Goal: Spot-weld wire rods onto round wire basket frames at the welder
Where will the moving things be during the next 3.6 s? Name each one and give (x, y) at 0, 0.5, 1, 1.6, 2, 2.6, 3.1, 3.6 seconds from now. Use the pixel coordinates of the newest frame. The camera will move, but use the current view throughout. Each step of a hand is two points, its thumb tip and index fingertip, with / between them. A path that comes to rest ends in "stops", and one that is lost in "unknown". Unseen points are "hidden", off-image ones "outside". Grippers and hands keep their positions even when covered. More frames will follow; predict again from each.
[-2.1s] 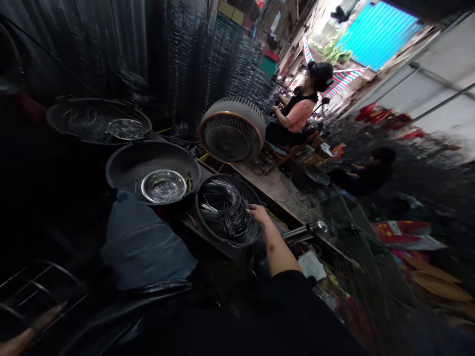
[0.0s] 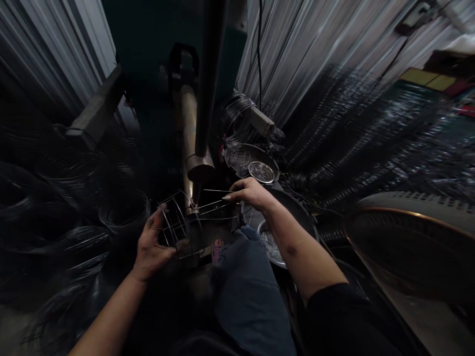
round wire basket frame: (182, 226) (184, 226) (183, 224) (182, 222) (181, 218) stops
bent wire rods: (214, 201) (214, 195) (213, 195) (212, 202) (209, 198) (209, 194) (215, 192) (216, 192)
left hand: (185, 237)/(162, 206) (187, 233)/(165, 200) (188, 234)/(166, 201) (185, 234)/(159, 201) (183, 230)/(159, 197) (186, 224)/(162, 193) stops
right hand: (222, 200)/(229, 197) (222, 194)/(228, 191) (222, 193)/(227, 192) (221, 208)/(225, 206) (214, 203)/(219, 202) (213, 196)/(218, 195) (221, 193)/(224, 191) (225, 189)/(229, 189)

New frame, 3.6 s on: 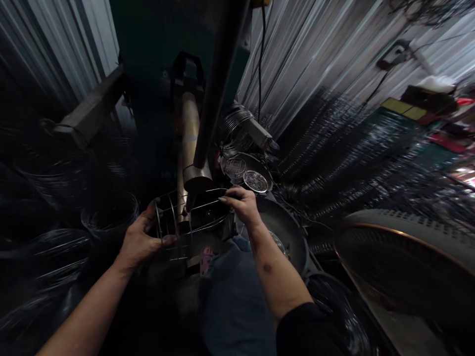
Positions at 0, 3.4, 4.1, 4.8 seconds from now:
round wire basket frame: (175, 224) (168, 267) (177, 243) (178, 229)
bent wire rods: (212, 200) (214, 232) (215, 215) (212, 203)
left hand: (178, 233)/(157, 200) (162, 289)/(137, 251) (176, 261)/(161, 225) (173, 247)/(160, 211)
right hand: (220, 198)/(224, 198) (200, 232)/(202, 236) (201, 213)/(207, 214) (200, 200)/(204, 203)

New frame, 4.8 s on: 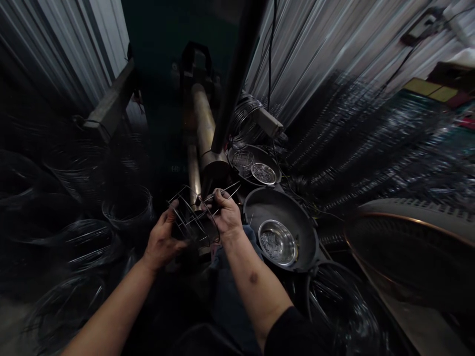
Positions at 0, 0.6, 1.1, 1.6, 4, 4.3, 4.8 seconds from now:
round wire basket frame: (193, 218) (193, 216) (193, 222) (190, 219) (209, 312) (201, 337) (209, 332)
bent wire rods: (224, 193) (225, 191) (225, 195) (221, 189) (220, 268) (215, 272) (206, 233)
left hand: (188, 234)/(176, 200) (192, 234)/(178, 199) (195, 238)/(176, 203) (193, 237)/(173, 207) (198, 276)/(200, 255) (194, 288)/(195, 262) (183, 255)/(191, 234)
right hand: (213, 189)/(216, 193) (213, 187)/(216, 192) (216, 189)/(219, 196) (210, 194)/(214, 197) (156, 311)/(162, 318) (237, 295)/(235, 270) (226, 236)/(212, 228)

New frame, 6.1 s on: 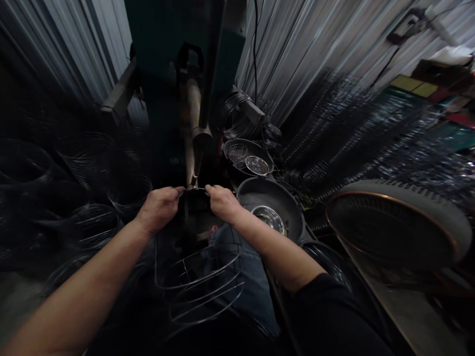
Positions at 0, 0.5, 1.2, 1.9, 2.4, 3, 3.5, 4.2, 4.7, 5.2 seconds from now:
round wire basket frame: (200, 277) (205, 273) (201, 268) (198, 265) (196, 271) (197, 283) (197, 274) (195, 267) (197, 264) (197, 261)
bent wire rods: (194, 189) (196, 181) (200, 178) (200, 177) (198, 181) (193, 189) (196, 180) stops
left hand: (181, 194)/(185, 191) (184, 184)/(188, 187) (185, 183)/(189, 184) (186, 181)/(190, 183) (191, 185)/(193, 186) (186, 185)/(189, 190) (186, 184)/(190, 184) stops
right hand: (213, 195)/(206, 195) (208, 184)/(208, 190) (213, 183)/(211, 186) (214, 183)/(210, 185) (204, 184)/(202, 185) (206, 191)/(203, 195) (207, 183)/(206, 188) (205, 181)/(203, 185) stops

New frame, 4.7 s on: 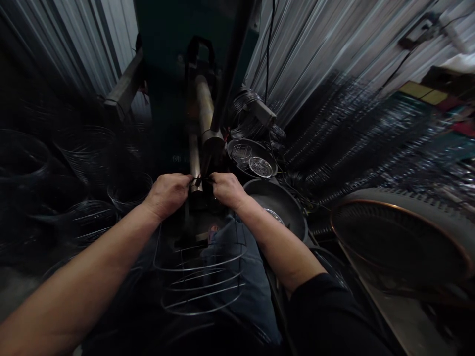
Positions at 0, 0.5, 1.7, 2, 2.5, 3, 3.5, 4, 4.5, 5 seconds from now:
round wire basket frame: (200, 271) (201, 268) (201, 266) (194, 287) (196, 302) (199, 307) (200, 309) (203, 309) (206, 318) (192, 317)
bent wire rods: (201, 178) (201, 177) (201, 179) (203, 195) (210, 223) (207, 226) (211, 228) (211, 227) (209, 235) (200, 230)
left hand: (190, 184)/(193, 184) (190, 184)/(193, 184) (190, 183)/(193, 183) (190, 202)/(193, 197) (189, 232)/(197, 219) (189, 237)/(197, 226) (186, 239)/(195, 229) (189, 243)/(194, 232) (182, 250)/(187, 234) (176, 247)/(175, 222)
right hand: (211, 182)/(208, 184) (212, 182)/(208, 184) (212, 182)/(209, 183) (213, 199)/(209, 196) (229, 229)/(218, 222) (217, 228)/(214, 226) (232, 244)/(223, 236) (225, 245)/(224, 237) (229, 247)/(226, 238) (221, 242)/(221, 235)

